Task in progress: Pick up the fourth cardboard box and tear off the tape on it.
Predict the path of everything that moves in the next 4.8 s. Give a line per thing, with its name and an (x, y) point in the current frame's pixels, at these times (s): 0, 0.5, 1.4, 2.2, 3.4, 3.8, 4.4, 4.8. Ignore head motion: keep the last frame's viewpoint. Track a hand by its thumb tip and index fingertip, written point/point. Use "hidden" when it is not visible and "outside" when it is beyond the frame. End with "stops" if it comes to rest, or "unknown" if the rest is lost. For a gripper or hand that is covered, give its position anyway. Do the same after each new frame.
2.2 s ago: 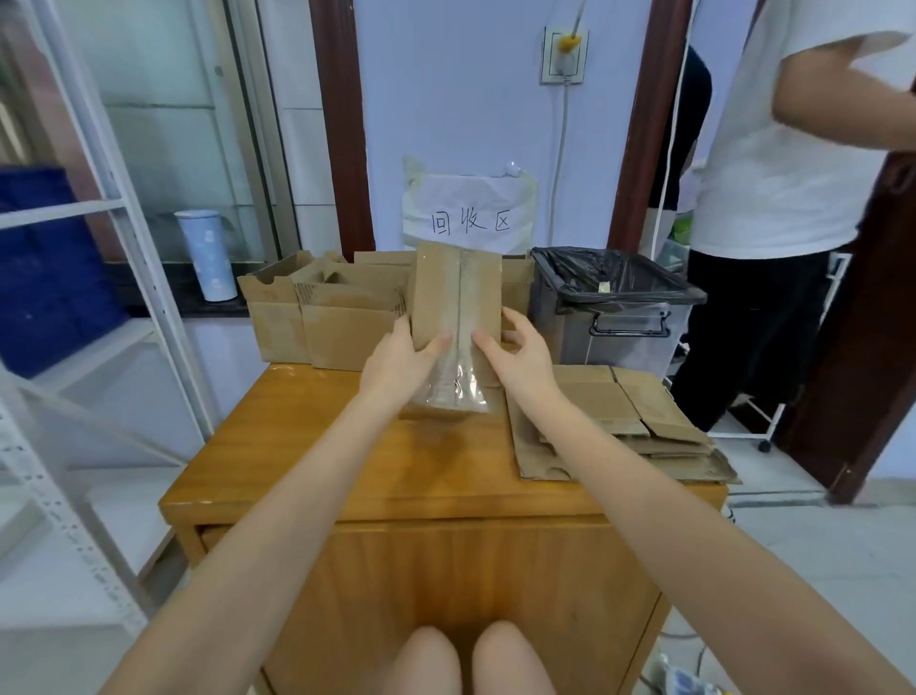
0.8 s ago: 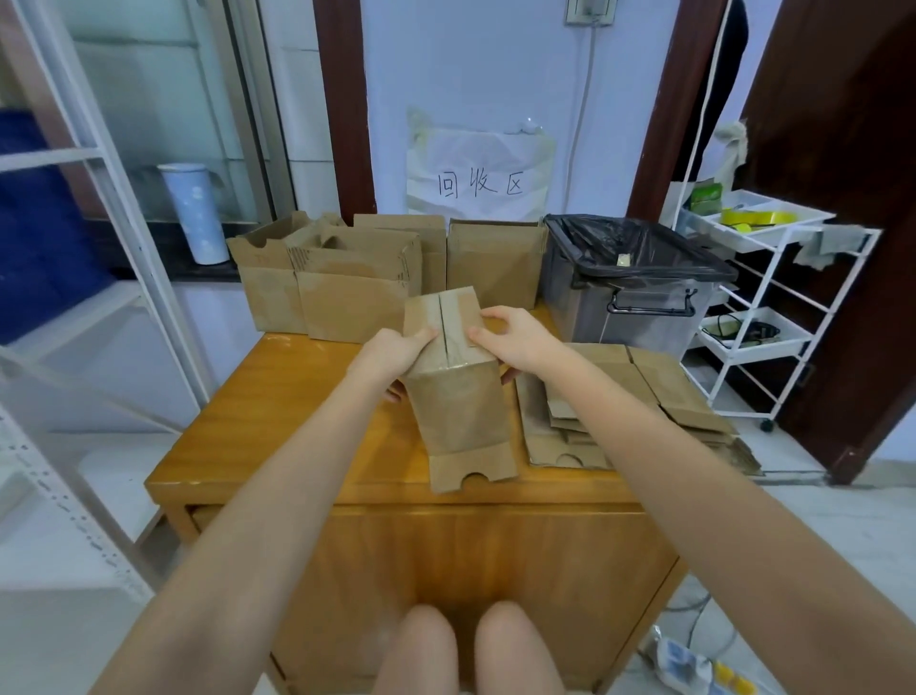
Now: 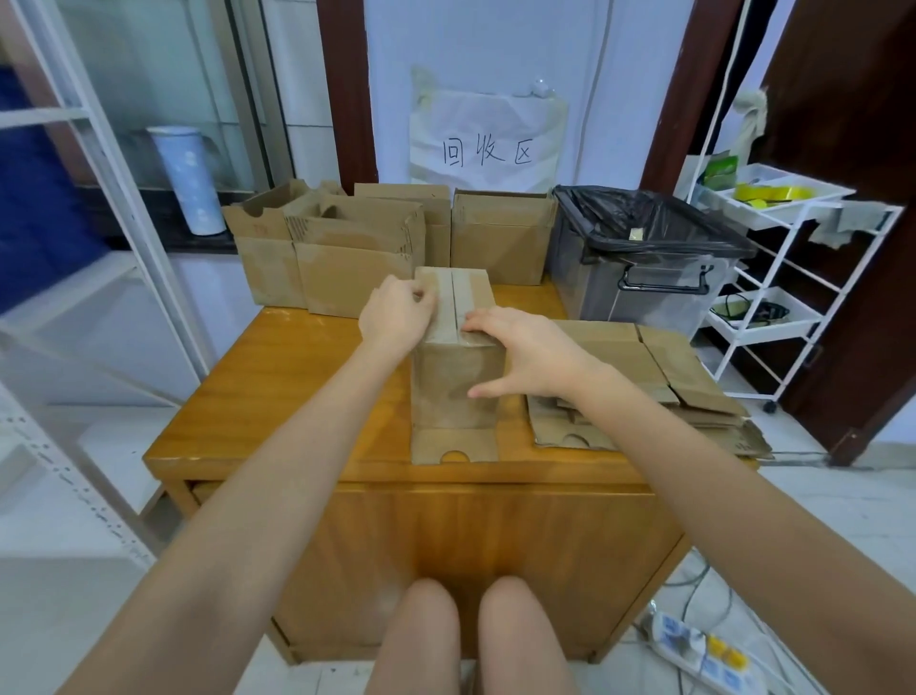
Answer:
left hand: (434, 286)/(432, 300) (444, 378)/(412, 317) (434, 369)/(413, 324) (429, 357)/(409, 338) (416, 379)/(404, 372) (398, 382)/(403, 359) (408, 376)/(401, 361) (406, 374)/(393, 375)
right hand: (466, 392)/(461, 326) (444, 361)/(463, 326) stops

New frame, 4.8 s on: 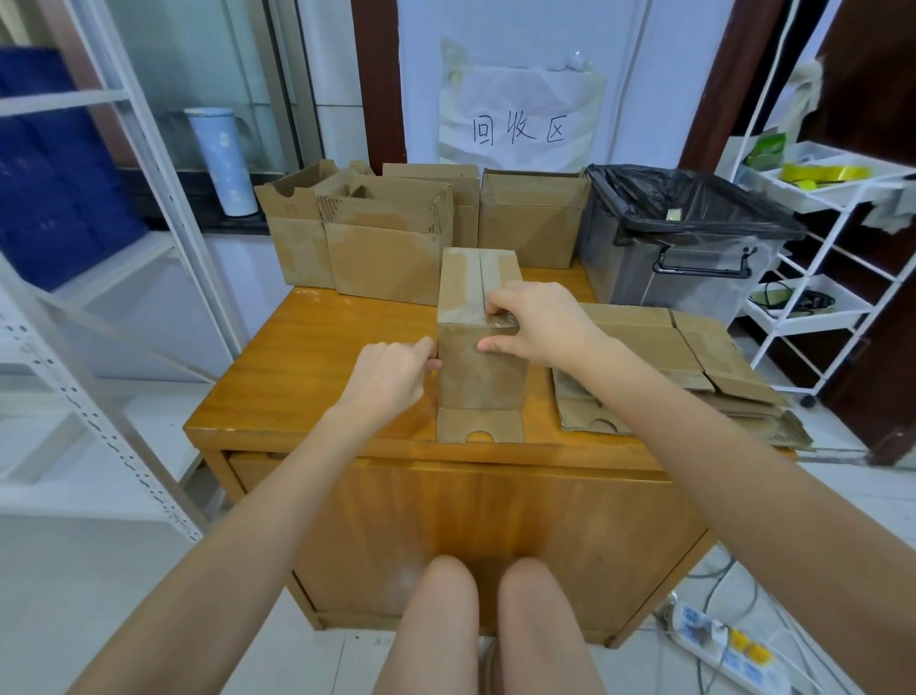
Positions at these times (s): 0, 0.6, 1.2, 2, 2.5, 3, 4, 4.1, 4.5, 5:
narrow brown cardboard box: (481, 347) (482, 347) (480, 349) (476, 350) (463, 350) (465, 352) (470, 355) stops
strip of clear packing tape: (477, 295) (477, 295) (469, 307) (463, 296) (437, 303) (437, 313) (442, 307) (445, 306) (458, 303) (460, 301)
left hand: (434, 354)/(421, 355) (429, 351)/(432, 347) (442, 354)/(431, 344) (447, 297)/(433, 281) (424, 352)/(408, 291) (437, 341)/(419, 332) (449, 327)/(424, 315) (452, 328)/(431, 314) (440, 321)/(425, 326) (438, 337)/(423, 327)
right hand: (474, 341)/(488, 312) (474, 340)/(488, 313) (472, 340)/(487, 312) (437, 335)/(481, 302) (421, 322)/(435, 307) (424, 345)/(438, 307) (452, 309)/(460, 313) (456, 310)/(461, 317) (466, 309)/(471, 321) (468, 309)/(474, 320)

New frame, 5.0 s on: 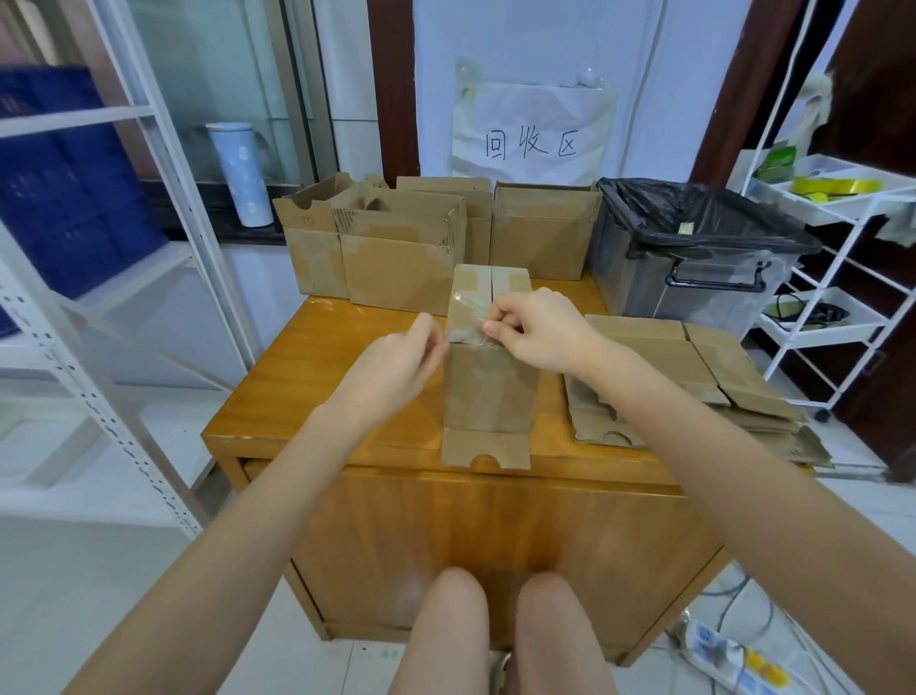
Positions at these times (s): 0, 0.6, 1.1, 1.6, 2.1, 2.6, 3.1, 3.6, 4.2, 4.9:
strip of clear packing tape: (474, 314) (473, 316) (480, 317) (474, 322) (474, 323) (477, 321) (476, 322) (477, 319) (473, 322) (460, 329)
left hand: (451, 349)/(437, 339) (442, 343)/(435, 337) (466, 358)/(448, 340) (458, 350)/(447, 340) (454, 353)/(448, 346) (459, 353)/(451, 349) (446, 388)/(445, 382) (456, 362)/(452, 361) (446, 361)/(437, 370) (412, 327)/(411, 327)
right hand: (482, 321)/(487, 332) (480, 323)/(486, 333) (489, 324)/(498, 334) (471, 340)/(475, 339) (472, 338)/(476, 337) (476, 334)/(479, 329) (478, 333)/(482, 335) (476, 333)/(478, 336) stops

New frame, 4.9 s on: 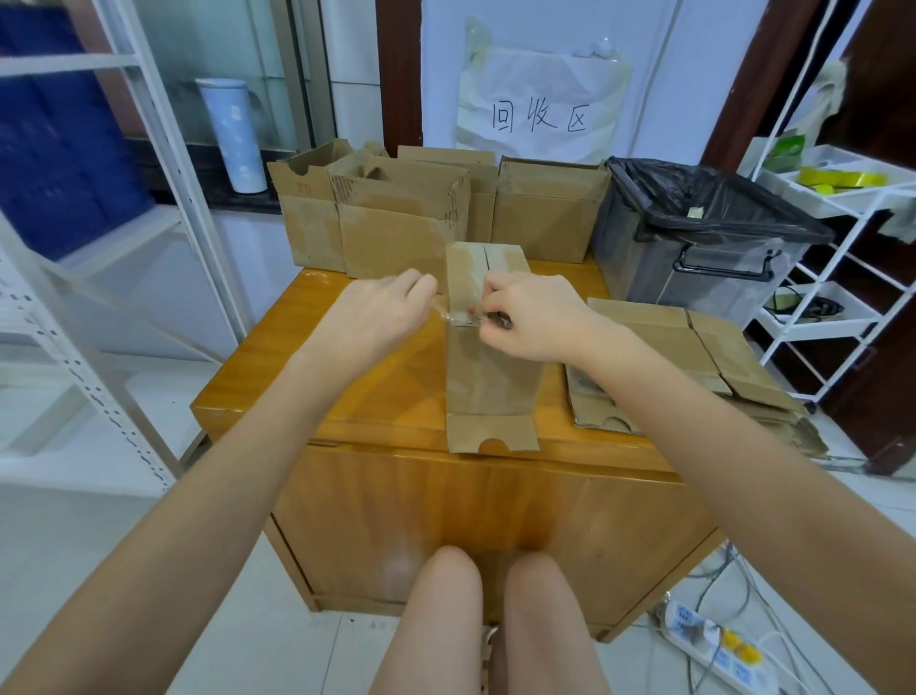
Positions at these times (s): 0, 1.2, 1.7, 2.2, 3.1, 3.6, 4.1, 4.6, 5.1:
strip of clear packing tape: (462, 307) (479, 294) (487, 301) (491, 306) (487, 305) (492, 302) (490, 304) stops
left hand: (413, 302)/(412, 303) (474, 285)/(472, 291) (471, 315)/(497, 280) (486, 312)/(470, 307) (496, 311)/(482, 307) (502, 306)/(494, 293) (500, 307)/(490, 294) (497, 306)/(487, 294) (491, 315)/(486, 301)
right hand: (474, 313)/(475, 318) (472, 306)/(474, 304) (481, 304)/(485, 308) (474, 361)/(502, 310) (466, 320)/(504, 322) (491, 306)/(509, 321) (491, 322)/(503, 325) (459, 339)/(499, 321) (472, 333)/(490, 319)

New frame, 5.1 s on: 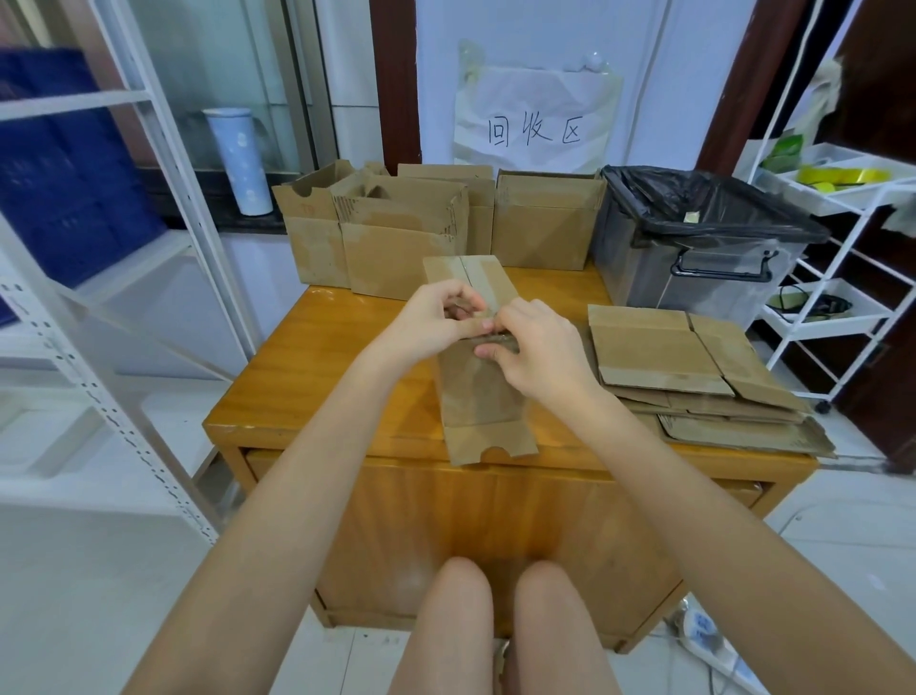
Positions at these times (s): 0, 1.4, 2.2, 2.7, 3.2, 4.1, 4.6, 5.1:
strip of clear packing tape: (485, 317) (485, 313) (484, 316) (485, 315) (492, 311) (498, 308) (507, 306) (510, 302)
left hand: (493, 324)/(486, 311) (491, 318)/(484, 308) (487, 313)/(483, 307) (490, 308)/(483, 306) (474, 289)/(492, 294) (502, 298)/(483, 296) (508, 309)/(502, 280) (509, 304)/(493, 281)
right hand: (474, 342)/(492, 329) (483, 372)/(492, 332) (473, 351)/(489, 323) (492, 320)/(494, 327) (508, 305)/(504, 316) (487, 308)/(506, 305) (505, 293)/(514, 302) (505, 333)/(533, 325)

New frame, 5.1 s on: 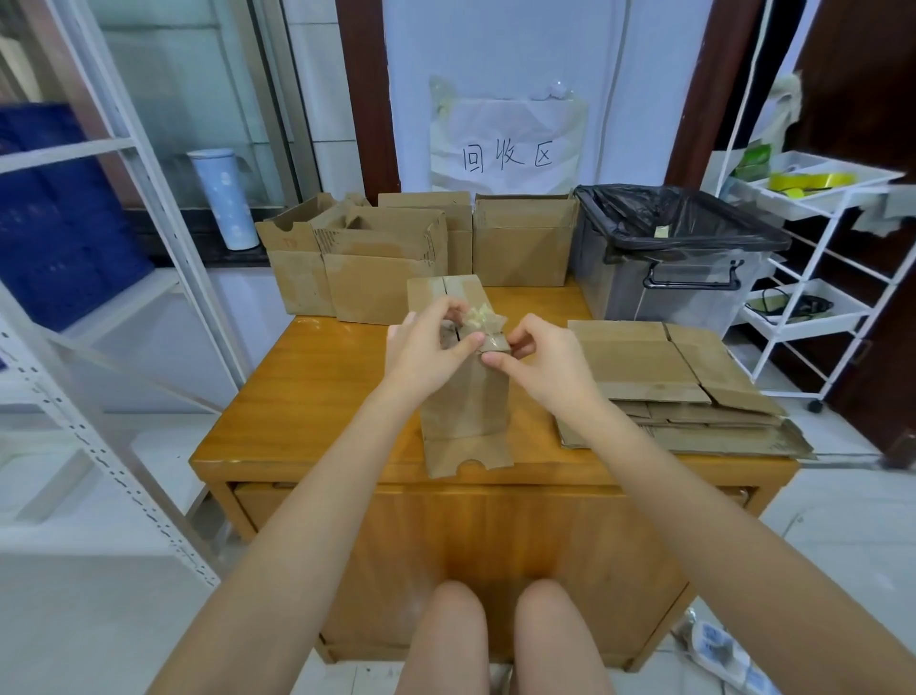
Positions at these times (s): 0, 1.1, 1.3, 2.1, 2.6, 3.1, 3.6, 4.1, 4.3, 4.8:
strip of clear packing tape: (484, 325) (478, 323) (475, 326) (477, 333) (481, 313) (475, 320) (483, 320) (490, 314) (487, 315) (478, 302)
left hand: (483, 327)/(467, 305) (490, 341)/(460, 306) (498, 356)/(464, 304) (479, 334)/(476, 329) (472, 309)/(461, 336) (473, 296)/(461, 323) (485, 295)/(469, 325) (488, 293)/(473, 325) (478, 288)/(472, 324) (472, 280)/(469, 320)
right hand: (481, 356)/(508, 346) (491, 366)/(504, 366) (506, 358)/(514, 371) (526, 348)/(521, 347) (503, 291)/(487, 276) (481, 338)/(483, 337) (504, 324)/(501, 325) (515, 314)/(510, 312) (503, 310)/(505, 312) (472, 303)/(481, 298)

